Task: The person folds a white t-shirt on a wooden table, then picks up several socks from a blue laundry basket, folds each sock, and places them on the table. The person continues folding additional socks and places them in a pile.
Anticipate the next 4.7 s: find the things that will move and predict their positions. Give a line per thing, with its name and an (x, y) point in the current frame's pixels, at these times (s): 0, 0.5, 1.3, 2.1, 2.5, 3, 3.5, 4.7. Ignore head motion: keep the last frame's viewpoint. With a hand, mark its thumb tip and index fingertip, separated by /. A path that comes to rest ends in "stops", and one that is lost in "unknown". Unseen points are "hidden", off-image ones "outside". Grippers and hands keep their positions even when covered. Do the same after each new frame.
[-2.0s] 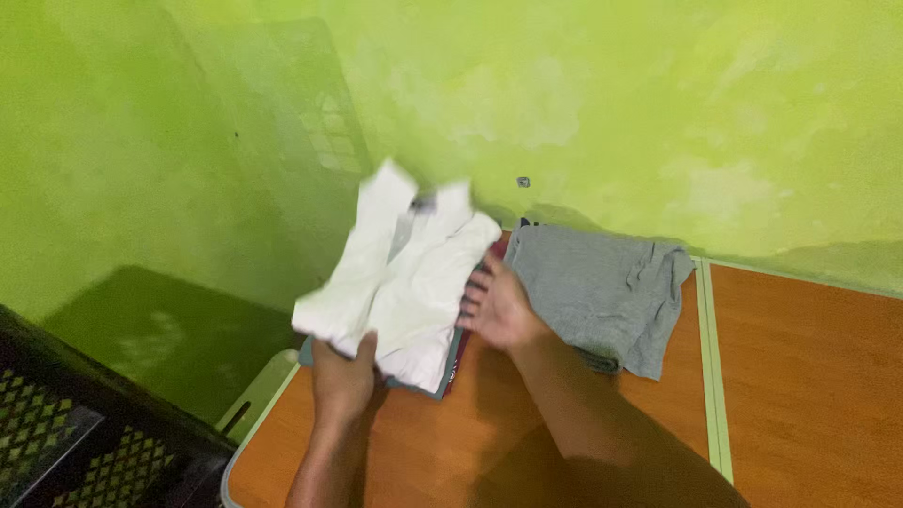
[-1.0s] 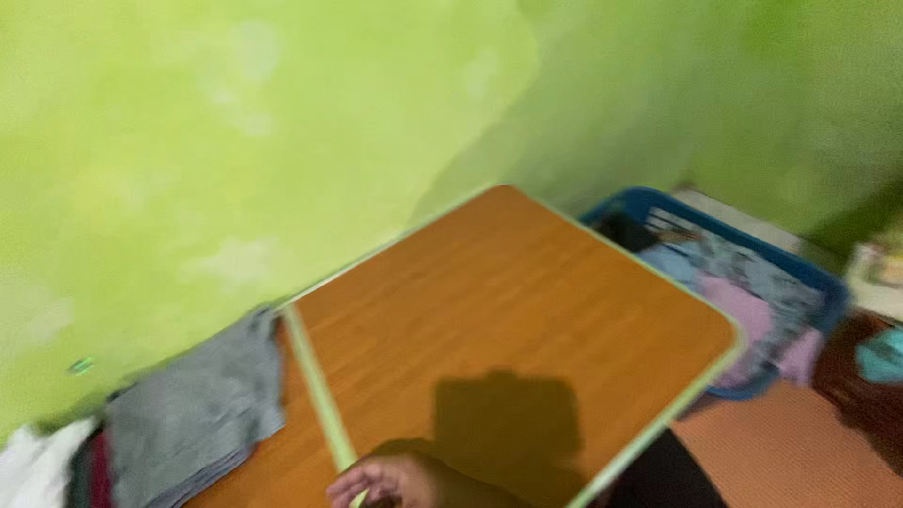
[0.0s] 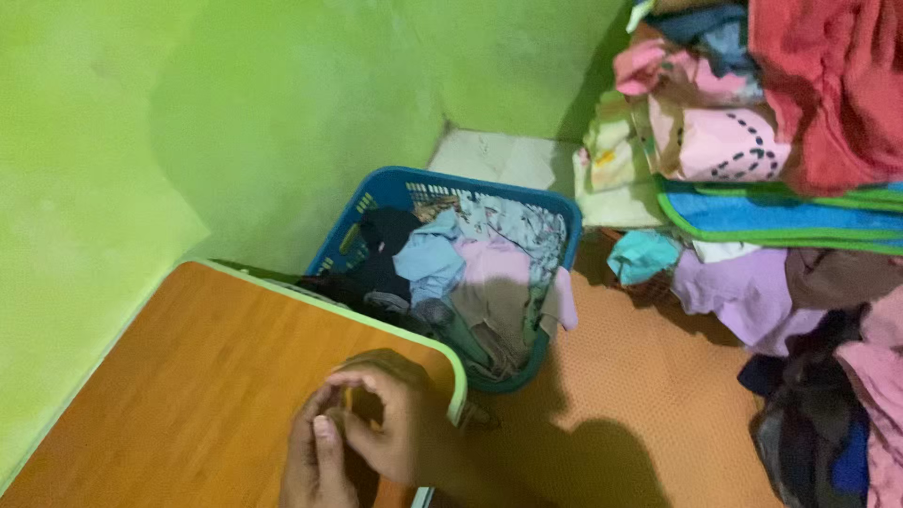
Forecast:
light blue garment: (430, 261) (430, 261) (432, 257) (443, 227) (426, 282) stops
gray ribbed sock: hidden hidden hidden hidden hidden (423, 256) (316, 272) (289, 313)
left hand: (320, 415)/(328, 385) (421, 279)/(408, 260) (407, 285)/(391, 285) (417, 299)/(408, 283) (391, 310)/(382, 298) (387, 297)/(378, 279) (347, 251)/(352, 264) (289, 285)/(308, 296)
right hand: (338, 411)/(336, 381) (415, 288)/(409, 257) (441, 294)/(445, 267) (467, 183)/(467, 160) (430, 323)/(425, 314) (409, 227)/(406, 230) (387, 229)/(378, 218) (424, 230)/(436, 225)

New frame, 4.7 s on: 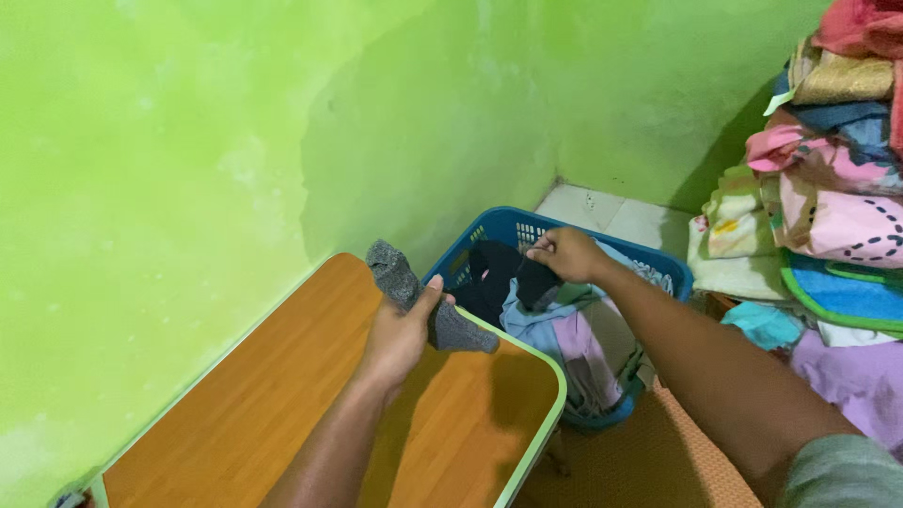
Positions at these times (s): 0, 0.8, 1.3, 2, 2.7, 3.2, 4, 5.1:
gray ribbed sock: (427, 303) (422, 325) (272, 506) outside outside hidden hidden hidden
gray ribbed sock: (536, 282) (510, 244) outside outside outside outside hidden hidden
left hand: (436, 280)/(442, 293) (434, 324)/(430, 321) outside outside outside unknown
right hand: (529, 257)/(539, 255) (513, 208)/(514, 212) (265, 430)/(225, 473) outside outside outside unknown

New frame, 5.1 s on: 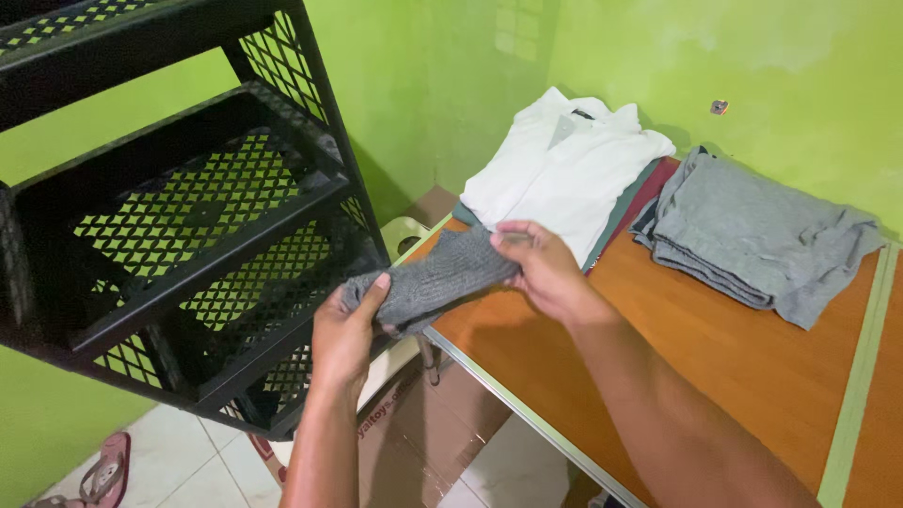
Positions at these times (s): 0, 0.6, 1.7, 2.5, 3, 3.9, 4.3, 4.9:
gray ribbed sock: (435, 279) (423, 286) (578, 315) stops
left hand: (383, 279)/(387, 282) (393, 314)/(375, 323) (757, 379)/(760, 352) outside outside unknown
right hand: (493, 241)/(491, 226) (459, 235)/(461, 222) (768, 334)/(758, 326) outside outside unknown

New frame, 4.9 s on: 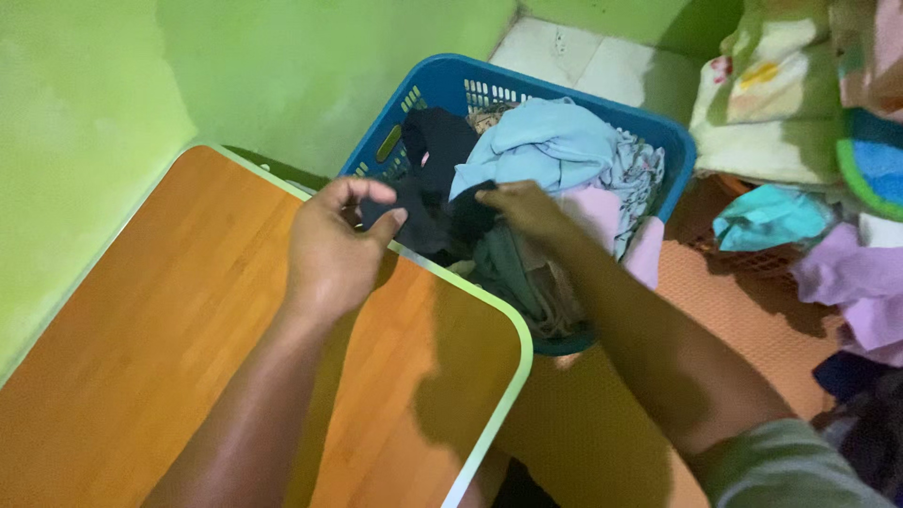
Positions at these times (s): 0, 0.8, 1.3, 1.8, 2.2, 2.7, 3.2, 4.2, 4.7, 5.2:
black ankle sock: (406, 219) (527, 455) outside outside outside outside outside outside outside outside
black ankle sock: (471, 216) (502, 247) (223, 318) outside outside outside outside hidden hidden outside
left hand: (397, 226)/(384, 212) (341, 183)/(389, 120) outside outside outside outside outside outside outside outside
right hand: (482, 199)/(481, 208) (640, 166)/(537, 252) (422, 270)/(358, 217) outside outside outside outside outside outside outside

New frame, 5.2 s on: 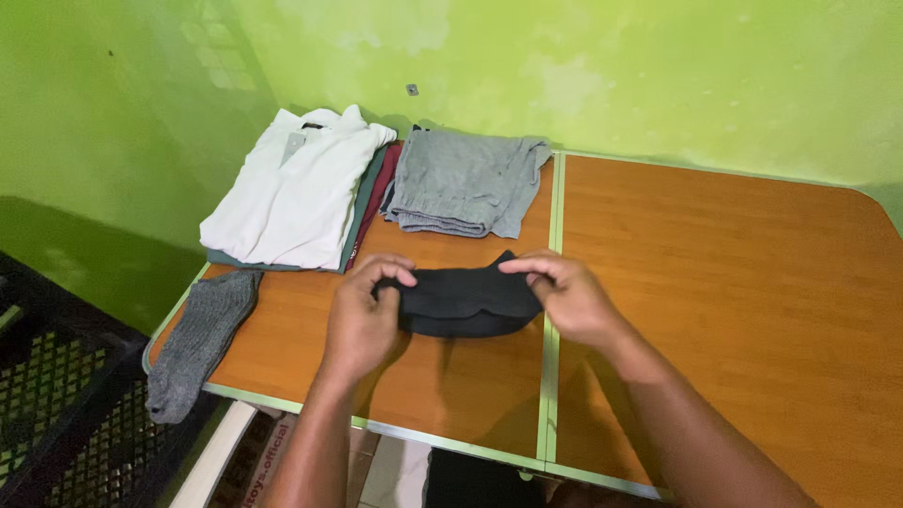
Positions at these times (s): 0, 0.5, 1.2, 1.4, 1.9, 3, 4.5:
black ankle sock: (459, 294) (458, 321) (464, 317) (465, 318) (458, 316) (451, 315) (331, 349)
left hand: (388, 292)/(404, 286) (419, 314)/(402, 299) (437, 327)/(436, 320) (463, 337)/(459, 328) (467, 326)/(462, 322) (423, 319)/(419, 302) (296, 386)/(282, 356)
right hand: (532, 281)/(508, 271) (497, 312)/(512, 283) (496, 314)/(511, 290) (489, 298)/(495, 267) (485, 300)/(484, 299) (471, 309)/(478, 301) (359, 294)/(368, 274)

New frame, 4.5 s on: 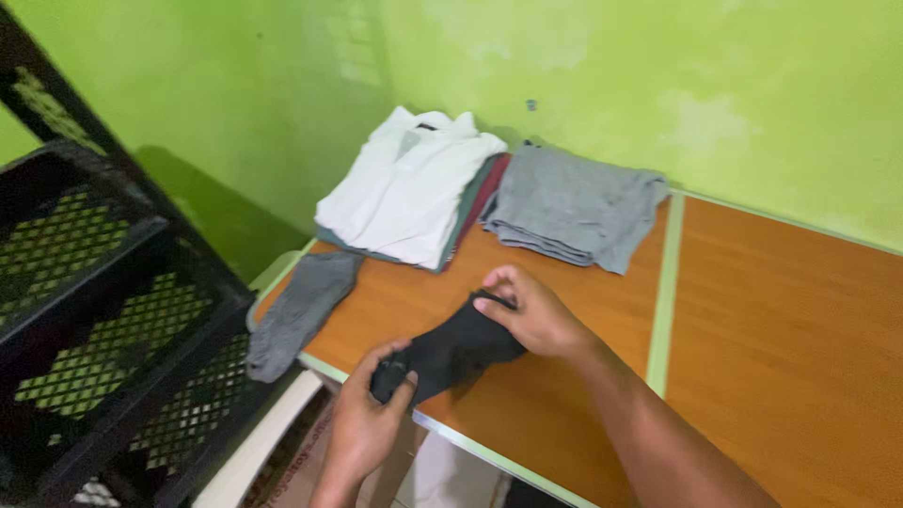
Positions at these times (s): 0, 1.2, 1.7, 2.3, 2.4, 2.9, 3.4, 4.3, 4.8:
black ankle sock: (449, 350) (405, 296) hidden hidden hidden hidden hidden hidden hidden
left hand: (411, 378)/(402, 348) (403, 354)/(393, 337) outside outside outside outside outside outside outside
right hand: (475, 303)/(485, 286) (419, 349)/(431, 306) outside outside outside outside outside outside outside

